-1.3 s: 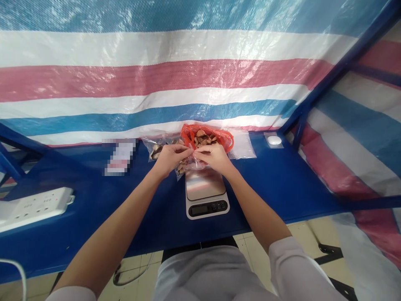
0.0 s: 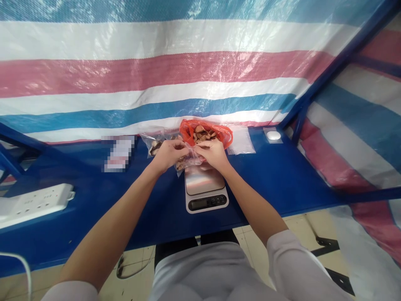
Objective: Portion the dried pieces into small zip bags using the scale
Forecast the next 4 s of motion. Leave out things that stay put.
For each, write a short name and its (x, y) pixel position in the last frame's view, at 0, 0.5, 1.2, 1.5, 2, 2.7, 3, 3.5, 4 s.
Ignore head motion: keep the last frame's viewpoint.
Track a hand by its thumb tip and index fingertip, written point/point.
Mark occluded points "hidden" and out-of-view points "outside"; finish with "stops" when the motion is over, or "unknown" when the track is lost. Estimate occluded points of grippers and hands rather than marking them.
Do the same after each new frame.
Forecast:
small clear zip bag of dried pieces: (187, 161) (185, 159) (187, 158) (186, 154) (191, 139) (197, 121) stops
left hand: (188, 151)/(188, 153) (186, 147)/(183, 152) (184, 150)/(176, 152) (183, 149)/(180, 145) (187, 153)/(190, 141) (190, 124)/(189, 120) (186, 121)/(186, 116) (190, 117)/(193, 116) (194, 116)/(193, 111)
right hand: (194, 148)/(192, 150) (193, 146)/(192, 148) (198, 147)/(196, 147) (198, 144)/(196, 144) (200, 123)/(198, 125) (212, 115)/(210, 119) (212, 119)/(211, 122) (214, 117)/(208, 118) (212, 120)/(208, 122)

